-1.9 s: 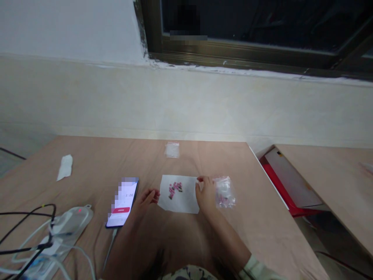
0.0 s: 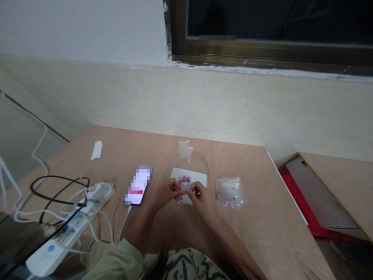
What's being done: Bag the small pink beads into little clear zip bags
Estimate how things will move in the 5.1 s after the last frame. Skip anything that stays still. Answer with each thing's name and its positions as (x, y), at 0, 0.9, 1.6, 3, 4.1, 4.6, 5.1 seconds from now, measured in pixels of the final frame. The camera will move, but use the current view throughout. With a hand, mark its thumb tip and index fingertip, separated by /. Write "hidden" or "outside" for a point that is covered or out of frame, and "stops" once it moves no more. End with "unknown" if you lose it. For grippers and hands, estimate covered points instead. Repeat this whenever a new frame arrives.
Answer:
small clear zip bag: (185, 189) (184, 197) (185, 201) (173, 187) (174, 183) (175, 186) (174, 183)
left hand: (186, 191)/(179, 191) (181, 196)/(180, 198) (185, 217)/(190, 193) (173, 195)/(173, 181) (175, 191)/(175, 178) (177, 192)/(175, 180) (177, 189)/(176, 178)
right hand: (188, 188)/(190, 193) (189, 198)/(189, 202) (192, 196)/(193, 202) (189, 180)/(189, 179) (190, 182)/(189, 180) (184, 183)/(182, 181) (188, 181)/(187, 182)

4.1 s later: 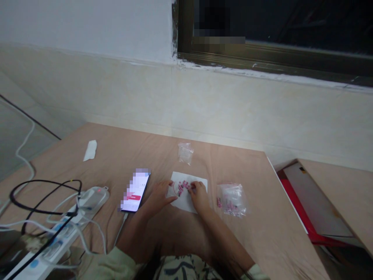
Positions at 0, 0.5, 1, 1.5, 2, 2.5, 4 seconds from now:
right hand: (191, 187)/(190, 186) (185, 189)/(183, 187) (189, 187)/(187, 188) (189, 184)/(187, 181) (182, 183)/(181, 182) (185, 185)/(185, 185) (191, 183)/(190, 183)

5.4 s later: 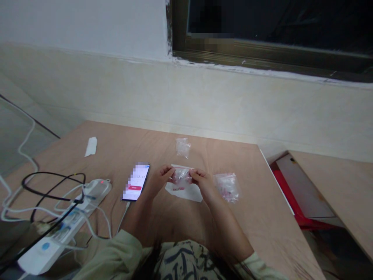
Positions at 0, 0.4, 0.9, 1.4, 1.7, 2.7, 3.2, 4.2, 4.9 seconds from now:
small clear zip bag: (182, 177) (183, 177) (182, 181) (184, 180) (184, 181) (224, 181) (226, 184) stops
left hand: (175, 170)/(176, 173) (177, 171)/(177, 177) (176, 171)/(175, 177) (179, 172)/(177, 178) (181, 174)/(179, 180) (181, 177)/(182, 182) (171, 173)/(171, 177) (173, 171)/(176, 168) (183, 180)/(181, 182)
right hand: (190, 171)/(189, 175) (190, 172)/(189, 175) (188, 172)/(188, 175) (188, 173)/(188, 176) (189, 175)/(187, 177) (224, 181)/(222, 181) (202, 168)/(201, 162) (191, 166)/(189, 168) (182, 176)/(184, 181)

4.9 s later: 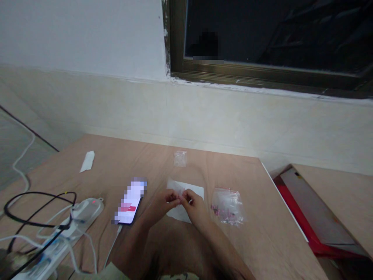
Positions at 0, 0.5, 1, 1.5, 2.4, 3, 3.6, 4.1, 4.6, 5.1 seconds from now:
small clear zip bag: (177, 189) (179, 210) (178, 201) (176, 205) (170, 201) (170, 199) stops
left hand: (180, 201)/(179, 204) (174, 207)/(172, 211) (171, 203)/(181, 193) (174, 219)/(174, 200) (173, 212)/(172, 196) (172, 208)/(170, 194) (173, 206)/(171, 193) (173, 205)/(171, 192) stops
right hand: (180, 197)/(182, 203) (185, 209)/(184, 216) (185, 208)/(186, 215) (185, 201)/(186, 208) (184, 197)/(183, 196) (182, 195)/(181, 194) (179, 192)/(178, 191) (182, 192)/(182, 192) (182, 194)/(180, 194) (182, 192)/(179, 190)

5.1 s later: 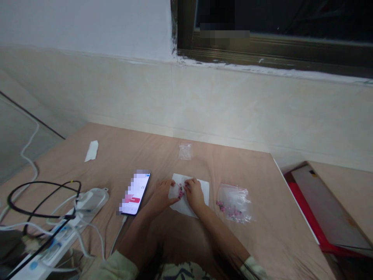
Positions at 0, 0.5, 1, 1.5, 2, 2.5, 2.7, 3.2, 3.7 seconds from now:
small clear zip bag: (174, 191) (176, 191) (177, 192) (182, 201) (196, 213) (198, 218) (200, 220) (226, 197) (234, 198)
left hand: (178, 198)/(175, 186) (179, 197)/(176, 186) (179, 198)/(176, 185) (181, 198)/(179, 191) (186, 200)/(185, 201) (190, 207)/(191, 208) (193, 209)/(193, 211) (188, 192)/(189, 189) (169, 190)/(170, 191)
right hand: (186, 187)/(183, 184) (184, 187)/(184, 186) (188, 187)/(185, 188) (191, 200)/(189, 201) (203, 204)/(203, 206) (201, 211)/(201, 213) (204, 210)/(200, 213) (217, 193)/(216, 195) (234, 191)/(243, 188)

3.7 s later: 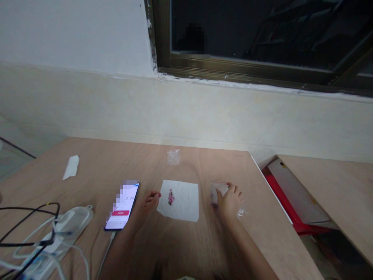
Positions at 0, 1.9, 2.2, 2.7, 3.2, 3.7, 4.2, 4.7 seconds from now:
small clear zip bag: (174, 157) (185, 203) (183, 205) (176, 195) (177, 201) (176, 203) (179, 197) (179, 208)
left hand: (159, 195)/(160, 196) (173, 209)/(171, 212) (173, 207)/(169, 211) (179, 210)/(174, 213) (179, 211)/(178, 215) (178, 210)/(179, 215) (179, 206)/(179, 209) (176, 209)/(175, 216)
right hand: (220, 188)/(227, 184) (195, 201)/(196, 199) (197, 206)/(198, 204) (177, 207)/(179, 213) (178, 208)/(180, 213) (178, 207)/(180, 214) (182, 202)/(184, 207) (184, 210)/(185, 217)

